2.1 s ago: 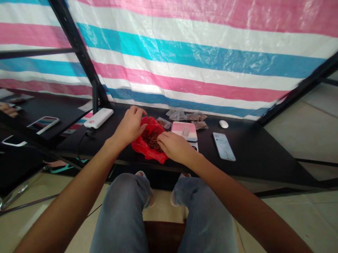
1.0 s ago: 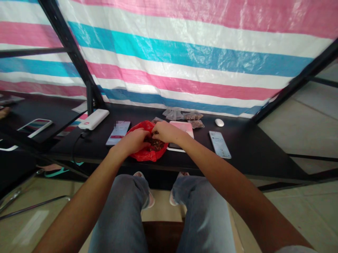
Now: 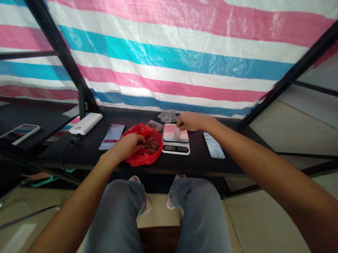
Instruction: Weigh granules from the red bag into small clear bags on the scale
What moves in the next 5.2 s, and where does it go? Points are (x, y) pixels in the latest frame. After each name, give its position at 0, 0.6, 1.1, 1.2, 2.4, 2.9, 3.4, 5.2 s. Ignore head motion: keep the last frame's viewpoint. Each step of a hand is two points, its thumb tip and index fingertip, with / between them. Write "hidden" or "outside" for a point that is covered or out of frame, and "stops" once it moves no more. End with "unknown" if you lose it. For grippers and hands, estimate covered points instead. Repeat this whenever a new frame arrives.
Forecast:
left hand: (143, 146)/(145, 145) (143, 146)/(144, 145) (143, 146)/(144, 145) (143, 146)/(144, 145) (142, 144)/(143, 144) (142, 144)/(144, 144) (142, 145)/(145, 145) (179, 130)/(182, 130)
right hand: (181, 129)/(180, 132) (181, 129)/(178, 129) (180, 130)/(176, 128) (180, 130)/(175, 128) (190, 132)/(189, 135) (175, 124)/(174, 128) (173, 131)/(169, 130) (194, 126)/(189, 131)

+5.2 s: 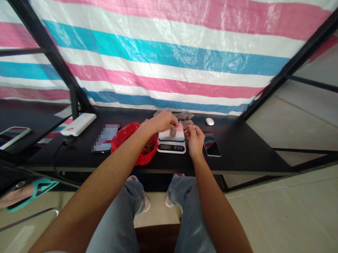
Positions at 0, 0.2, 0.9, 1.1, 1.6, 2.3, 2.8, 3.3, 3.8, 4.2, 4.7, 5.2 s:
left hand: (174, 129)/(178, 128) (174, 128)/(177, 128) (173, 130)/(177, 128) (174, 130)/(178, 127) (176, 123)/(178, 127) (160, 121)/(163, 125) (143, 147)/(146, 145) (151, 145)/(154, 145) (148, 142)/(150, 143) (147, 139)/(151, 141) (174, 124)/(177, 123) (173, 128)/(176, 128)
right hand: (189, 124)/(184, 130) (189, 124)/(186, 131) (188, 126)/(185, 131) (185, 125)/(182, 125) (176, 123)/(175, 125) (175, 125)/(172, 127) (184, 127)/(180, 126) (184, 129)/(180, 128) stops

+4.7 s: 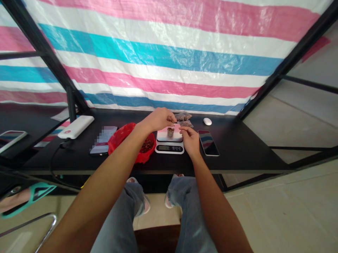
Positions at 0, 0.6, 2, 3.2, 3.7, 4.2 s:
left hand: (172, 124)/(175, 124) (171, 128)/(174, 129) (172, 126)/(175, 126) (166, 129)/(165, 130) (157, 127)/(156, 130) (135, 130)/(140, 123)

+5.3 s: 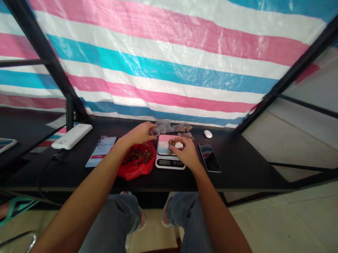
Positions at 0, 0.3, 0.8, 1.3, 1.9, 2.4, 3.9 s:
small clear measuring cup: (172, 145) (176, 144) (170, 148) (167, 151) (164, 144) (164, 144) hidden
small clear zip bag: (154, 131) (159, 133) (160, 149) (160, 153) (159, 148) (158, 147) (161, 149)
left hand: (156, 138)/(159, 130) (162, 133)/(161, 126) (164, 154)/(165, 142) (166, 159)/(167, 143) (164, 153)/(164, 137) (163, 150)/(159, 130) (164, 151)/(159, 137)
right hand: (171, 146)/(173, 141) (175, 145)/(177, 139) (170, 152)/(169, 144) (167, 156)/(163, 148) (158, 145)/(158, 140) (162, 143)/(160, 136) (171, 144)/(170, 148)

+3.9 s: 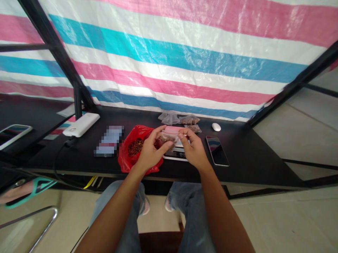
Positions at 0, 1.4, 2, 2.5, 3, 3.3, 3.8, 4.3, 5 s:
red plastic bag of granules: (139, 149) (139, 149) (139, 149) (142, 146) (140, 137) (140, 144) (138, 146) (140, 148) (143, 148)
small clear zip bag: (168, 140) (171, 149) (201, 127) stops
left hand: (171, 142)/(166, 127) (174, 142)/(171, 143) (143, 127)/(135, 119) (134, 123)/(138, 126) (134, 124)/(134, 127) (130, 123)/(133, 124) (135, 131)/(129, 115) (139, 147)/(145, 141) (142, 146)/(146, 145)
right hand: (179, 134)/(178, 139) (173, 142)/(174, 145) (211, 121)/(209, 122) (170, 144)/(168, 138) (163, 146)/(151, 146) (160, 163)/(152, 165) (146, 149)/(140, 147) (145, 148)/(140, 148) (149, 142)/(145, 144)

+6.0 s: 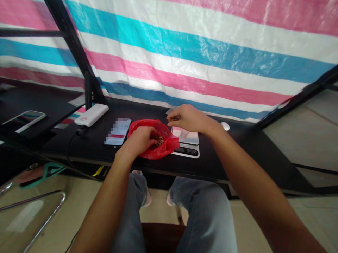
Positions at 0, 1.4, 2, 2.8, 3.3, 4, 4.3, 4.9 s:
left hand: (155, 141)/(158, 135) (156, 142)/(160, 138) (159, 144)/(164, 140) (156, 138)/(158, 138) (155, 136)/(160, 135) (178, 123)/(182, 123) unknown

